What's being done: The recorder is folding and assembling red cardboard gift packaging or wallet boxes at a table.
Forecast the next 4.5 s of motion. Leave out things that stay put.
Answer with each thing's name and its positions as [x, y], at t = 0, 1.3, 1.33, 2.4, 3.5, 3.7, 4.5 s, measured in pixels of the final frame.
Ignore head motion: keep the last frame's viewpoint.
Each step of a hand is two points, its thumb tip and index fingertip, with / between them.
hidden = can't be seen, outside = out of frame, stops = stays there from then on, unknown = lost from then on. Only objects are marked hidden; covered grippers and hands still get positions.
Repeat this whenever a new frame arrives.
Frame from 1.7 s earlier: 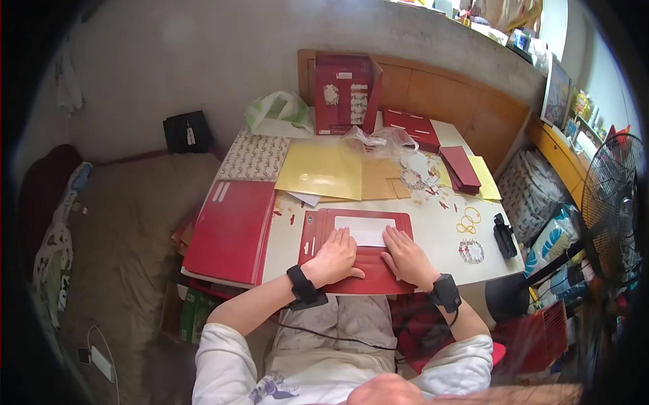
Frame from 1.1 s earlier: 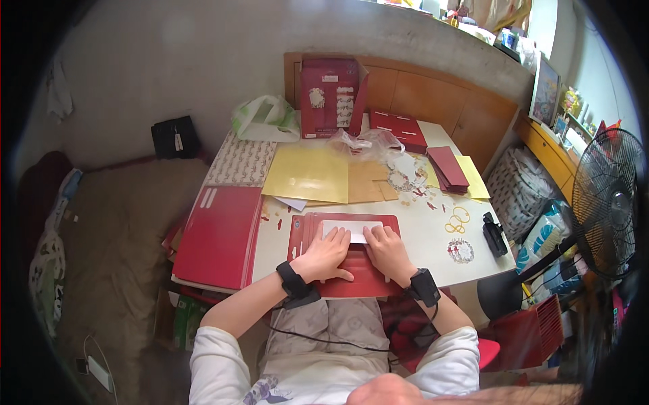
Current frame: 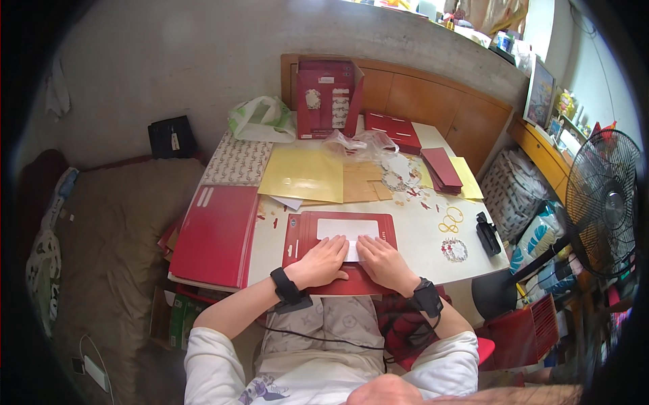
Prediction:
red cardboard wallet package: [341, 252] [341, 253] [341, 254] [339, 248] [352, 194] [342, 180] [322, 186]
left hand: [345, 278]/[346, 242] [338, 261]/[336, 229] [338, 259]/[337, 227] [348, 294]/[356, 277] [358, 237]/[367, 212] [352, 221]/[365, 198] [349, 211]/[357, 198]
right hand: [363, 261]/[359, 242] [368, 255]/[368, 240] [369, 249]/[370, 236] [381, 234]/[390, 227] [382, 233]/[386, 221] [376, 220]/[377, 206] [382, 206]/[390, 196]

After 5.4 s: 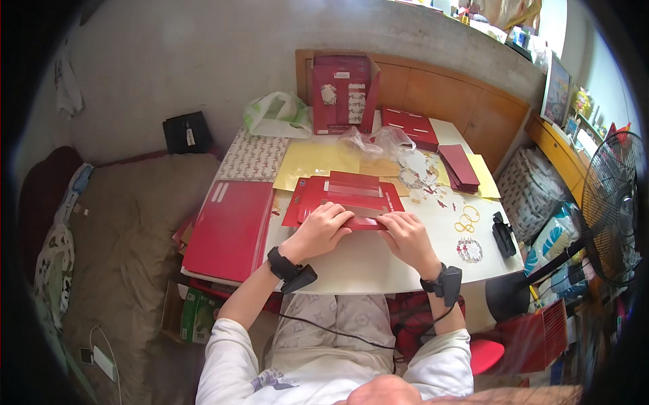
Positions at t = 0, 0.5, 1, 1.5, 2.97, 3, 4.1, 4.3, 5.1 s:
red cardboard wallet package: [344, 202] [351, 203] [353, 203] [355, 204] [362, 211] [364, 211] [368, 214] stops
left hand: [348, 231]/[351, 215] [353, 232]/[356, 218] [350, 234]/[353, 220] [347, 234]/[351, 219] [337, 234]/[341, 227] [337, 234]/[342, 227] [333, 242]/[339, 232] stops
right hand: [382, 231]/[382, 221] [371, 233]/[368, 217] [372, 234]/[370, 222] [362, 235]/[359, 220] [359, 237]/[357, 230] [355, 238]/[354, 231] [380, 245]/[379, 236] [386, 243]/[388, 237] [399, 246]/[404, 241]

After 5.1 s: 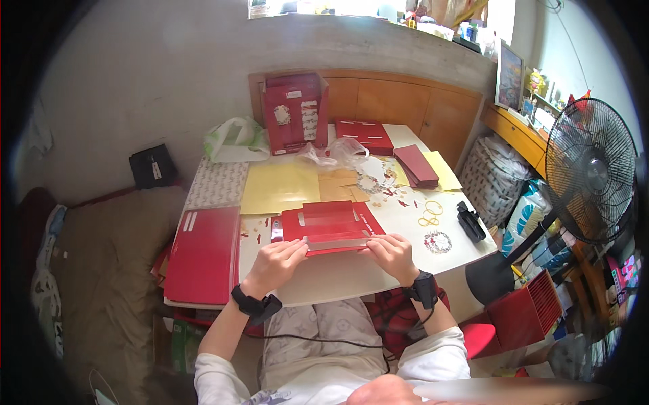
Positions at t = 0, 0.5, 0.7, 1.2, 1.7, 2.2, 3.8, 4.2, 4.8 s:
red cardboard wallet package: [328, 228] [328, 226] [329, 225] [325, 219] [303, 168] [311, 171] [302, 230] stops
left hand: [302, 257]/[304, 248] [296, 254]/[303, 244] [291, 250]/[301, 239] [279, 239]/[285, 230] [252, 207]/[261, 207] [281, 225]/[280, 217] [332, 252]/[334, 230] [327, 248]/[331, 230] [328, 248]/[331, 237]
right hand: [364, 249]/[369, 244] [380, 240]/[381, 235] [381, 234]/[388, 229] [383, 223]/[384, 221] [376, 223]/[376, 223] [371, 213]/[364, 199] [349, 254]/[351, 248] [347, 250]/[349, 242] [356, 248]/[347, 239]

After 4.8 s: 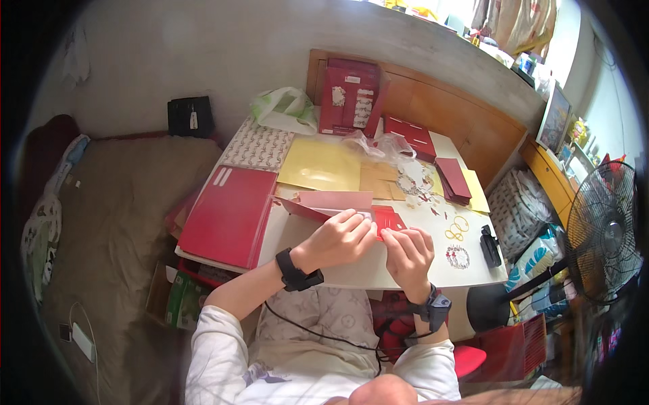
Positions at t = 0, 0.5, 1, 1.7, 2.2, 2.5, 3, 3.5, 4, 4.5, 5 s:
red cardboard wallet package: [340, 211] [342, 213] [346, 214] [347, 215] [359, 216] [359, 212] [360, 211] [371, 216] [362, 215] stops
left hand: [363, 235]/[369, 226] [352, 237]/[359, 227] [343, 236]/[345, 229] [332, 237]/[336, 230] [324, 227]/[327, 221] [320, 220]/[323, 211] [315, 220]/[317, 213] [329, 233]/[334, 222] [315, 230]/[319, 223] [316, 230]/[319, 224] [329, 242]/[333, 229]
right hand: [390, 242]/[384, 231] [394, 246]/[387, 235] [395, 248]/[389, 238] [397, 246]/[392, 237] [410, 245]/[405, 236] [410, 241]/[404, 233] [411, 240]/[406, 232] [361, 242]/[357, 228] [392, 244]/[389, 233] [395, 248]/[393, 234] [385, 250]/[386, 235]

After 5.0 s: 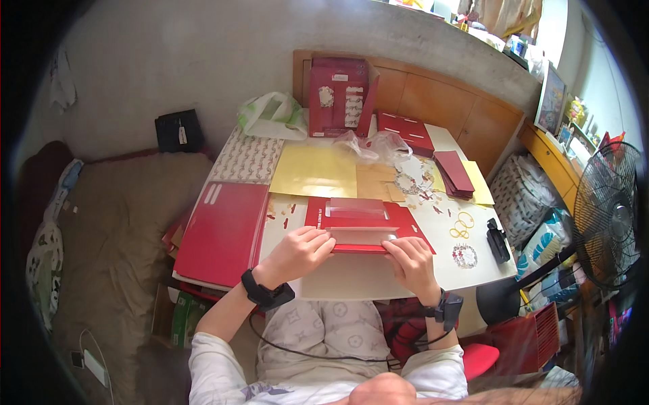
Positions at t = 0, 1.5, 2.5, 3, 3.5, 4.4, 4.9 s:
red cardboard wallet package: [363, 226] [361, 211] [357, 219] stops
left hand: [327, 254]/[331, 241] [316, 193]/[296, 164] [305, 192]/[288, 170] [301, 192]/[282, 172] [297, 195]/[276, 173] [300, 196]/[288, 181] [299, 192]/[289, 186]
right hand: [387, 257]/[387, 242] [426, 206]/[444, 186] [429, 212]/[439, 190] [427, 214]/[435, 195] [425, 208]/[431, 197] [429, 202]/[438, 192] [429, 205]/[438, 197]

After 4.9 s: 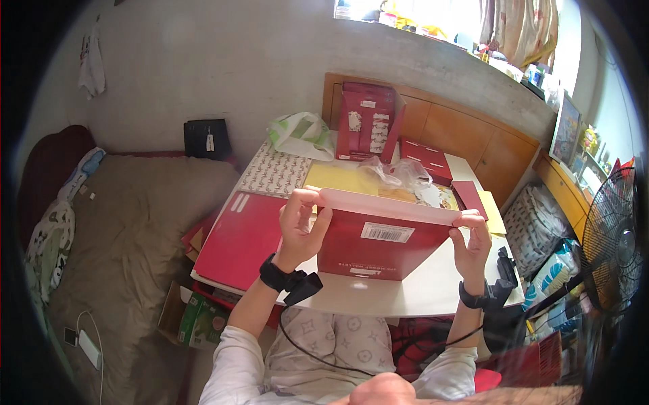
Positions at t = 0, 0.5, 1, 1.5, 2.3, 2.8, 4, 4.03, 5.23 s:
red cardboard wallet package: [377, 235] [378, 238] [383, 232] [400, 240] [381, 258] stops
left hand: [330, 209]/[322, 202] [333, 209]/[322, 186] [336, 214]/[323, 192] [347, 254]/[343, 251] [345, 297]/[349, 292] [349, 288]/[358, 280] [348, 304]/[357, 286] [348, 303]/[358, 286] [344, 295]/[355, 283]
right hand: [445, 230]/[454, 223] [442, 229]/[458, 206] [446, 232]/[462, 215] [453, 261]/[461, 263] [396, 308]/[400, 296] [370, 296]/[372, 277] [364, 305]/[364, 285] [364, 305]/[364, 285] [391, 302]/[395, 281]

